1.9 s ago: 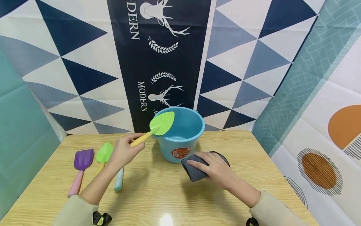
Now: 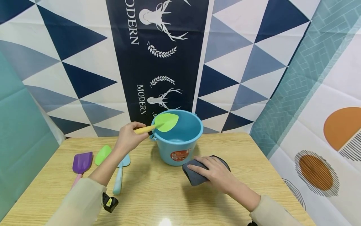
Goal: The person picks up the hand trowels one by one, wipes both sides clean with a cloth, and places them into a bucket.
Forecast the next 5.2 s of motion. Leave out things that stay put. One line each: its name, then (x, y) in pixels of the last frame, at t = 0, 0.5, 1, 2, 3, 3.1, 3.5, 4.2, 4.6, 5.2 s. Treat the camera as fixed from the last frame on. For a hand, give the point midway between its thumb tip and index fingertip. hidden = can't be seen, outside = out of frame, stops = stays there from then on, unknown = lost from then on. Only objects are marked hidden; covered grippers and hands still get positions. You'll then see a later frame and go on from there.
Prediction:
left hand: (152, 130) (152, 127) (154, 125) (155, 125) (157, 121) (158, 121) (160, 121) (161, 119) stops

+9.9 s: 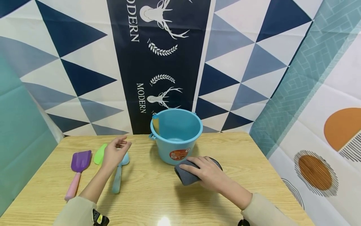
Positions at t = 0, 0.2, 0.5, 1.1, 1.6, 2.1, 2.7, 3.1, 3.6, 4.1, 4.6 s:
light blue trowel: (120, 169) (120, 169) (120, 169) (120, 169) (120, 169) (120, 168) (119, 168) (121, 169) (126, 170) (135, 175) (148, 177)
dark gray cloth: (195, 171) (194, 172) (192, 173) (187, 173) (187, 174) (187, 173) (188, 174) (189, 173) (191, 172) (195, 170) (198, 169)
left hand: (134, 140) (129, 146) (124, 155) (121, 169) (124, 173) (125, 174) (122, 171) (123, 173) (129, 173) (137, 179) (148, 183)
right hand: (193, 173) (191, 173) (189, 174) (183, 175) (184, 175) (185, 176) (185, 175) (186, 174) (188, 173) (191, 173) (195, 170)

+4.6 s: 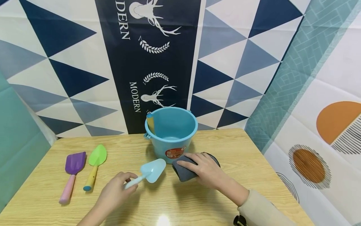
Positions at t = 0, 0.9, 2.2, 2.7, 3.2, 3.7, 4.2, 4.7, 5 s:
light blue trowel: (143, 177) (159, 178) (174, 177) (173, 174) (171, 171) (170, 172) (169, 170) stops
dark gray cloth: (193, 167) (196, 166) (198, 167) (198, 166) (202, 164) (195, 168) (197, 167) (196, 166) (193, 168)
left hand: (143, 183) (159, 183) (176, 180) (176, 176) (170, 175) (171, 175) (168, 175) (166, 173) (169, 172)

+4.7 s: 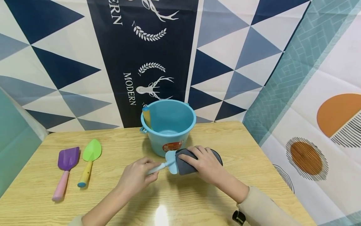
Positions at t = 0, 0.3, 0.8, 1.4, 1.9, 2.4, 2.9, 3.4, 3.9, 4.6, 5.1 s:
light blue trowel: (165, 165) (166, 164) (166, 164) (167, 166) (167, 166) (164, 166) (163, 164) (164, 164) (162, 163) (159, 162) (158, 160)
dark gray cloth: (195, 161) (191, 164) (194, 163) (194, 160) (193, 162) (197, 159) (191, 166) (193, 166) (200, 157) (196, 158) (202, 159)
left hand: (165, 169) (167, 168) (165, 169) (165, 170) (166, 170) (162, 170) (161, 168) (163, 167) (160, 167) (157, 167) (154, 166)
right hand: (190, 163) (184, 165) (187, 162) (188, 158) (185, 160) (192, 158) (184, 166) (185, 166) (193, 155) (190, 155) (200, 144)

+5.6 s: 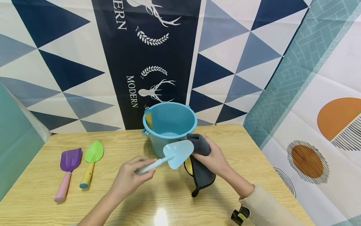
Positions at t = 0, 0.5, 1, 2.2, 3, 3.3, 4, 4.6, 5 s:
light blue trowel: (164, 159) (168, 156) (167, 154) (175, 158) (168, 155) (168, 154) (168, 150) (164, 149) (165, 147)
dark gray cloth: (200, 164) (196, 166) (195, 170) (191, 170) (196, 161) (194, 163) (191, 168) (194, 157) (191, 160)
left hand: (160, 166) (164, 163) (165, 162) (171, 164) (163, 163) (164, 161) (164, 158) (160, 158) (161, 156)
right hand: (200, 144) (196, 146) (193, 149) (195, 150) (199, 141) (196, 143) (191, 149) (198, 140) (194, 142)

